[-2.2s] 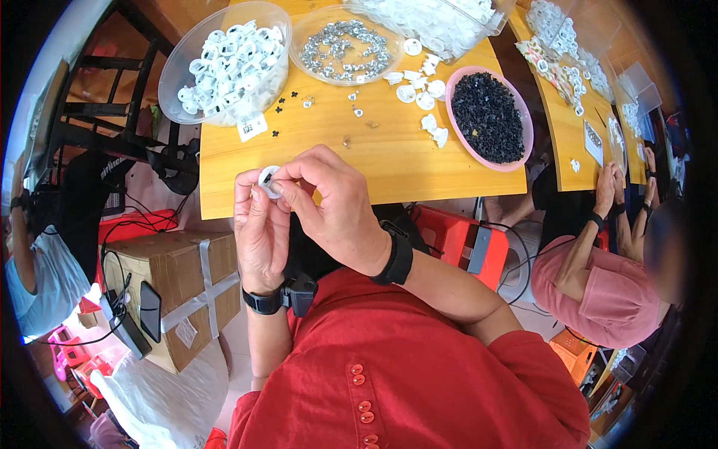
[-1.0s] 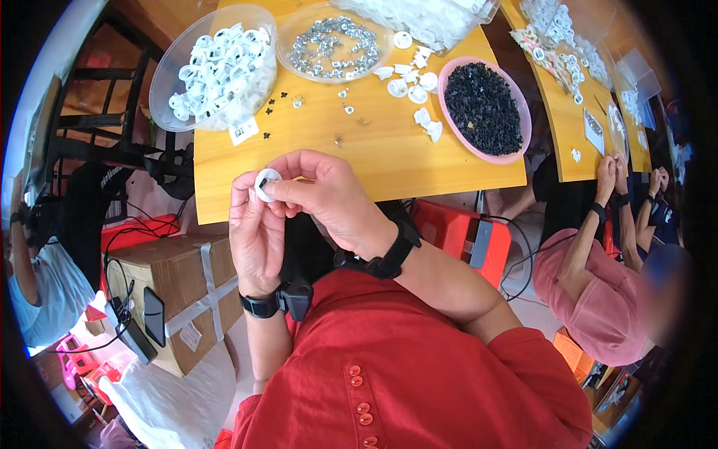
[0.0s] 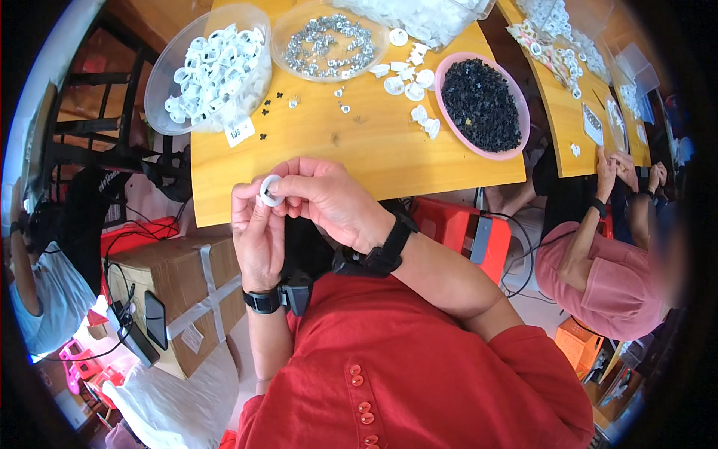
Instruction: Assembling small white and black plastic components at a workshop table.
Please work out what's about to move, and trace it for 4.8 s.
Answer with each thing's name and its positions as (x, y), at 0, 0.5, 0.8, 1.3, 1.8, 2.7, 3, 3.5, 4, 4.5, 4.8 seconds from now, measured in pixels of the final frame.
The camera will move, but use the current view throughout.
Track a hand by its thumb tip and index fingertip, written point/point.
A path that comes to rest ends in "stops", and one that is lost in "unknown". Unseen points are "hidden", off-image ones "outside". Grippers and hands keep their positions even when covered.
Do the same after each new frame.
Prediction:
white round plastic housing with black insert: (270, 190) (293, 196) (231, 130) hidden hidden hidden hidden hidden hidden hidden hidden
white round plastic housing: (418, 114) (418, 114) (418, 114) (418, 114) (382, 136) (305, 187) (294, 189) (300, 191) (305, 188) (304, 195) (299, 201)
small metal spring: (334, 139) (334, 139) (334, 139) (334, 139) (334, 139) (334, 139) (334, 139) (320, 154) (310, 178) (299, 189) (292, 195)
left hand: (262, 198)/(260, 186) (286, 205)/(283, 196) (227, 153)/(223, 126) (339, 148)/(337, 129) (411, 119)/(414, 102) (295, 188)/(302, 175) (280, 191)/(287, 174) (290, 187)/(299, 181) (308, 185)/(311, 178) (295, 194)/(301, 187) (292, 198)/(298, 189)
right hand: (275, 185)/(273, 183) (295, 190)/(296, 191) (344, 170)/(335, 176) (395, 159)/(393, 158) (436, 161)/(434, 156) (318, 200)/(313, 191) (346, 159)/(353, 147) (334, 157)/(334, 152) (330, 193)/(328, 182) (315, 183)/(315, 180) (305, 191)/(303, 185)

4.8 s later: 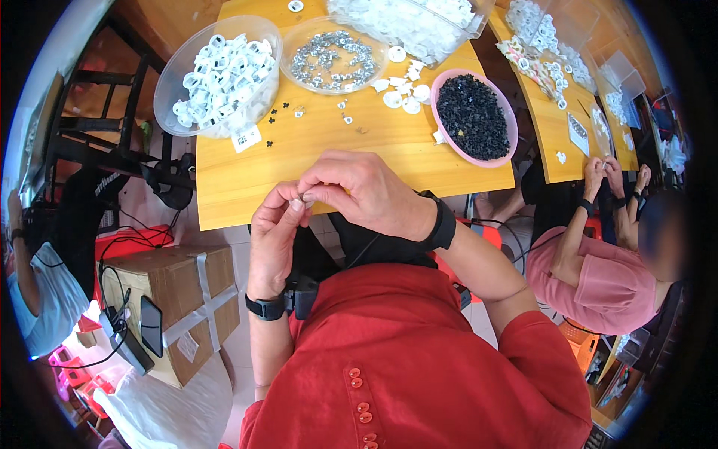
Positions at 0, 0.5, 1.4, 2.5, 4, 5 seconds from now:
white round plastic housing: (305, 203) (291, 192) hidden hidden (299, 194) (302, 192)
left hand: (299, 200)/(304, 192) (304, 197)/(302, 182) (293, 193)/(301, 189) (299, 194)/(303, 193) (285, 194)/(290, 178) (286, 195)/(292, 181)

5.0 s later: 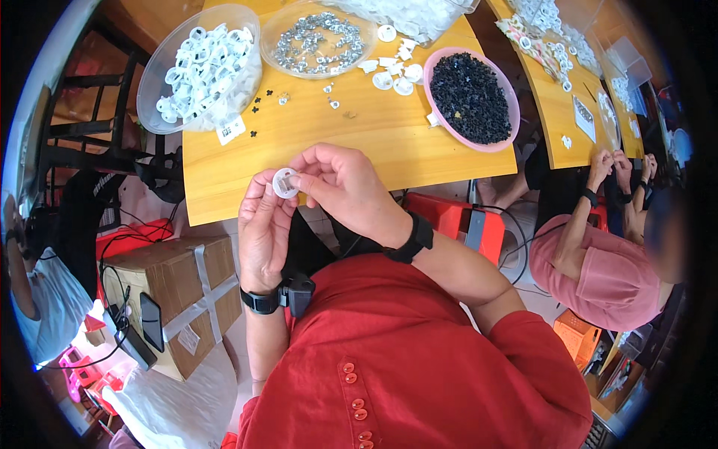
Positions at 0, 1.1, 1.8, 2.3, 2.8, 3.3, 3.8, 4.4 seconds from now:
white round plastic housing: (286, 183) (265, 184) (265, 183) (263, 190) (275, 181) (270, 186) (289, 173) (288, 170)
left hand: (270, 187)/(276, 172) (257, 188)/(261, 167) (256, 187)/(259, 161) (251, 194)/(259, 178) (272, 185)/(274, 161) (267, 184)/(273, 174) (283, 184)/(279, 155) (283, 178)/(283, 156)
right hand: (295, 180)/(295, 175) (279, 187)/(285, 181) (278, 184)/(283, 181) (279, 198)/(284, 191) (289, 187)/(294, 182) (290, 193)/(288, 186) (290, 173)/(294, 166) (288, 171)/(292, 168)

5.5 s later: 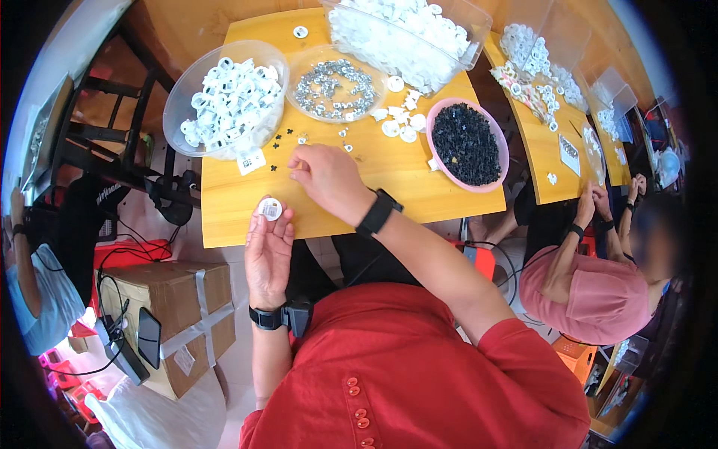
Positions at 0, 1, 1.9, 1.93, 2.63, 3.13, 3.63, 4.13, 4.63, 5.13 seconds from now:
white round plastic housing: (269, 209) (281, 216) (288, 226) (289, 226) (293, 225) (291, 208) (287, 205) (287, 207) (278, 206) (286, 211)
small black plastic clip: (274, 167) (276, 201) (288, 209) (289, 208) (293, 212) (292, 206) (290, 203) (287, 206) (285, 208) (282, 211)
left hand: (258, 218)/(266, 201) (265, 206)/(277, 203) (283, 213)/(291, 213) (285, 213)/(292, 213) (283, 214)/(292, 209) (272, 211)/(282, 191) (272, 212)/(283, 191) (275, 217)/(276, 195) (270, 220)/(269, 198) (269, 217)/(277, 199)
right hand: (295, 173)/(298, 167) (285, 198)/(281, 194) (303, 207)/(299, 204) (303, 208)/(300, 206) (303, 215)/(302, 210) (303, 209)/(306, 202) (300, 204)/(307, 201) (297, 203)/(304, 199) (292, 207)/(296, 206) (295, 208)/(290, 201)

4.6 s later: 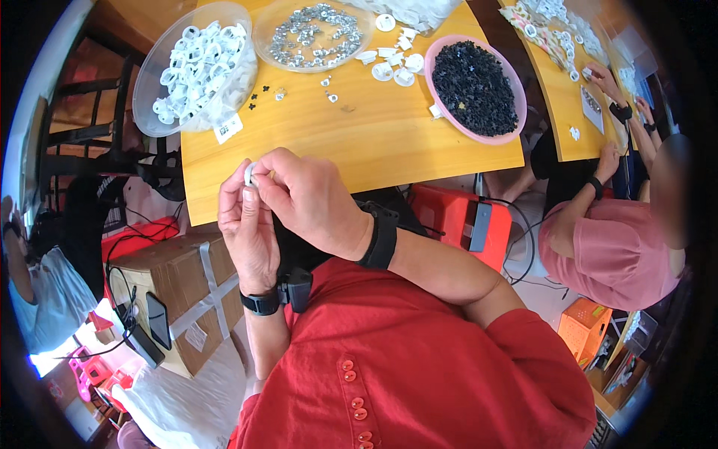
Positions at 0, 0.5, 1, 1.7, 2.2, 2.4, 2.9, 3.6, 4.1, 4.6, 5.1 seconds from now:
white round plastic housing: (383, 72) (383, 72) (383, 72) (383, 72) (383, 72) (383, 72) (383, 72) (363, 98) (314, 158) (288, 172) (296, 186)
small metal spring: (348, 108) (348, 108) (348, 108) (348, 108) (348, 108) (348, 108) hidden hidden hidden hidden (299, 158)
left hand: (245, 191)/(244, 166) (242, 189)/(251, 168) (243, 192)/(251, 171) (244, 192)/(250, 171) (247, 192)/(247, 170) (250, 195)/(249, 174) (176, 121)/(191, 98) (302, 160)/(310, 152) (310, 159)/(313, 140) (283, 164)/(291, 154) (288, 165)/(301, 159)
right hand: (265, 175)/(269, 173) (268, 175)/(265, 167) (268, 180)/(268, 172) (268, 185)/(270, 169) (270, 183)/(272, 180) (274, 184)/(269, 178) (345, 140)/(348, 121) (374, 98)/(375, 98) (332, 150)/(329, 158) (350, 114)/(356, 107) (305, 164)/(302, 159)

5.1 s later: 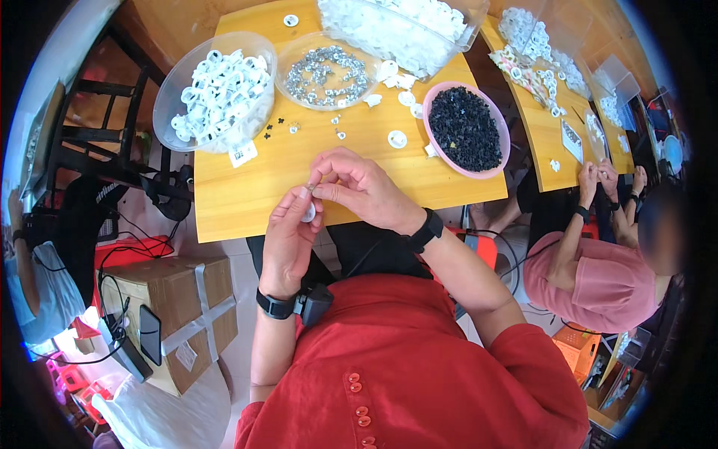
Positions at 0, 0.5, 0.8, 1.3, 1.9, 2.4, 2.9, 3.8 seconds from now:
white round plastic housing: (307, 211) (291, 212) (291, 213) (292, 213) (301, 190) (298, 189) (302, 190) (302, 183)
left hand: (300, 192)/(313, 187) (295, 195)/(300, 198) (294, 193)/(302, 191) (291, 196)/(299, 188) (288, 194)/(293, 178) (289, 196)/(288, 177) stops
right hand: (318, 192)/(315, 187) (322, 197)/(315, 192) (324, 187)/(324, 183) (326, 193)/(325, 187) (326, 190)/(330, 184) (324, 193)/(327, 189) (320, 186)/(320, 182) (316, 193)/(319, 187)

